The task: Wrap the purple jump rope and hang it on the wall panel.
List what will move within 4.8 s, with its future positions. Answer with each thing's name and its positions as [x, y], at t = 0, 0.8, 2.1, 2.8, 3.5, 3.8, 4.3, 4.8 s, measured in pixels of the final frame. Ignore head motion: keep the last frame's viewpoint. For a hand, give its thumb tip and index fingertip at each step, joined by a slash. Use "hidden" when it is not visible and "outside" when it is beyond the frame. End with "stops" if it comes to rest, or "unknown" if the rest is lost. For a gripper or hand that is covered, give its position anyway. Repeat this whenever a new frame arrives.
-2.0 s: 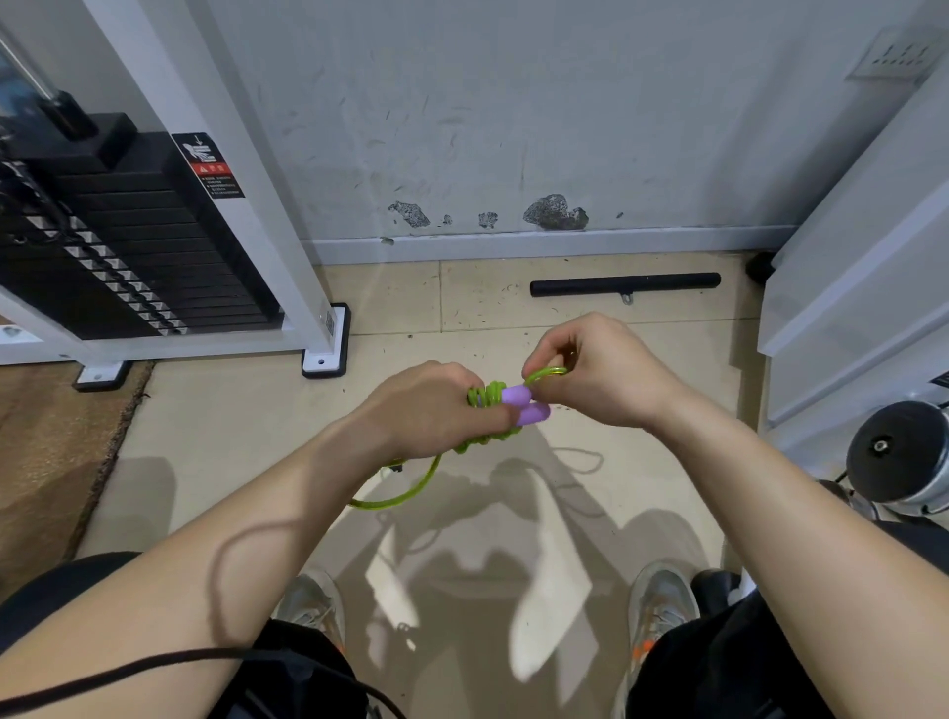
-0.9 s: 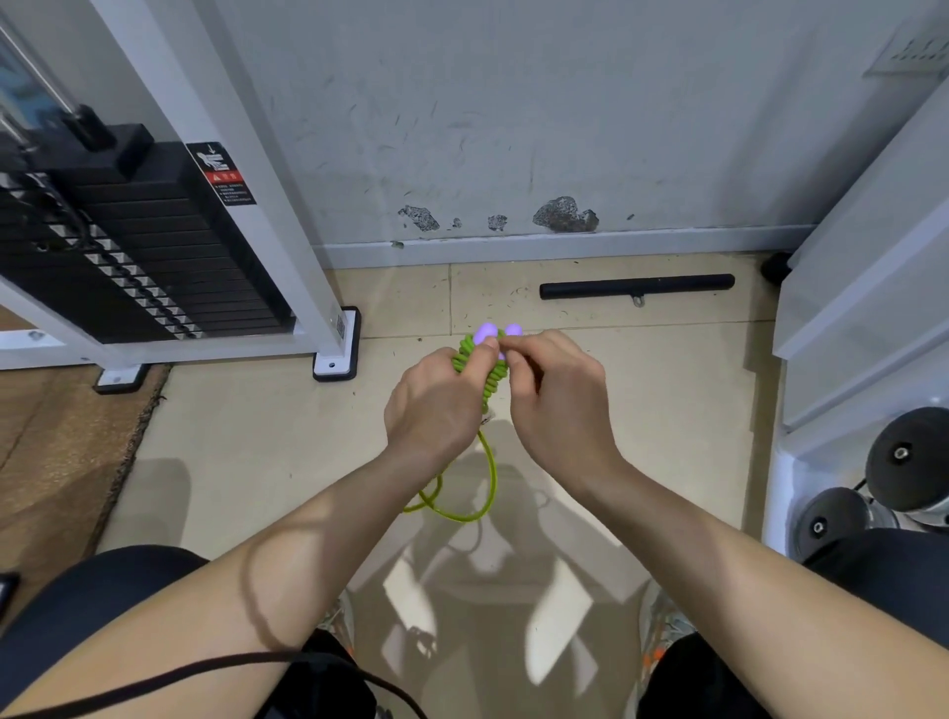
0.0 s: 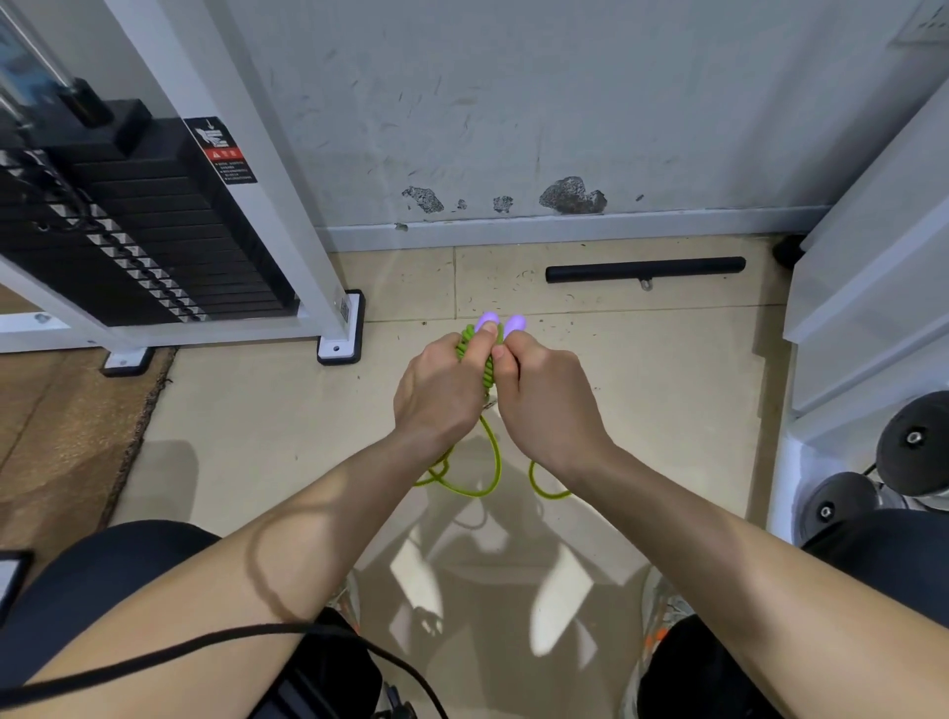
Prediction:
green jump rope with purple handles: [483, 360] [471, 371] [406, 325] [404, 327] [417, 332] [426, 338] [435, 332] [447, 329]
left hand: [486, 317]/[478, 369] [479, 375]/[470, 390] [411, 305]/[431, 322] [404, 303]/[432, 331] [424, 313]/[441, 330] [437, 313]/[448, 341] [449, 314]/[447, 337] [469, 317]/[452, 333]
right hand: [504, 343]/[511, 372] [504, 346]/[506, 355] [512, 335]/[503, 360] [492, 359]/[494, 370] [532, 331]/[536, 343] [546, 328]/[544, 338] [541, 333]/[546, 334] [546, 346]/[557, 339]

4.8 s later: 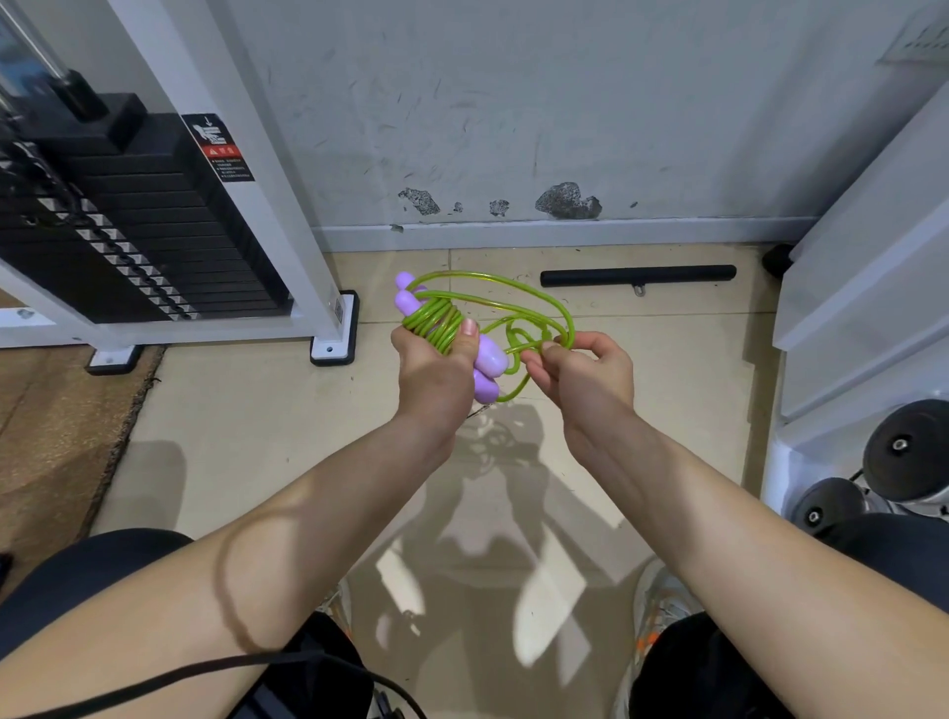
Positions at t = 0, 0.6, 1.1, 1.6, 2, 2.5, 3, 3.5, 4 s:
green jump rope with purple handles: [448, 332] [452, 337] [477, 349] [479, 354] [469, 361] [459, 361] [421, 356] [402, 352] [518, 363]
left hand: [470, 321]/[452, 336] [477, 324]/[448, 334] [498, 346]/[468, 345] [499, 353]/[473, 347] [493, 357]/[471, 358] [472, 353]/[479, 373] [427, 340]/[441, 350] [393, 332]/[431, 347] [446, 373]/[450, 376]
right hand: [546, 350]/[557, 344] [551, 353]/[562, 340] [548, 348]/[554, 340] [548, 353]/[556, 345] [535, 372]/[548, 352] [526, 367]/[534, 330] [577, 336]/[567, 324] [523, 315]/[527, 303] [495, 268]/[496, 242]

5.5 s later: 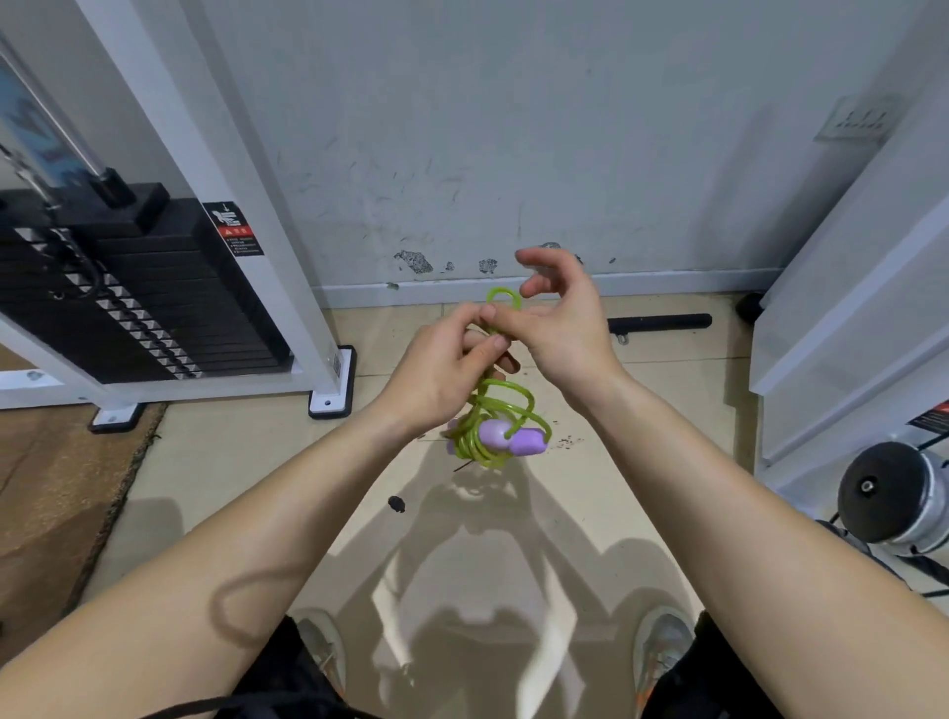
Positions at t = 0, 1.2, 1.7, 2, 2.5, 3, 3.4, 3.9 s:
green jump rope with purple handles: [494, 430] outside hidden hidden hidden hidden hidden hidden
left hand: [506, 337]/[505, 332] outside unknown
right hand: [486, 311]/[517, 260] outside unknown

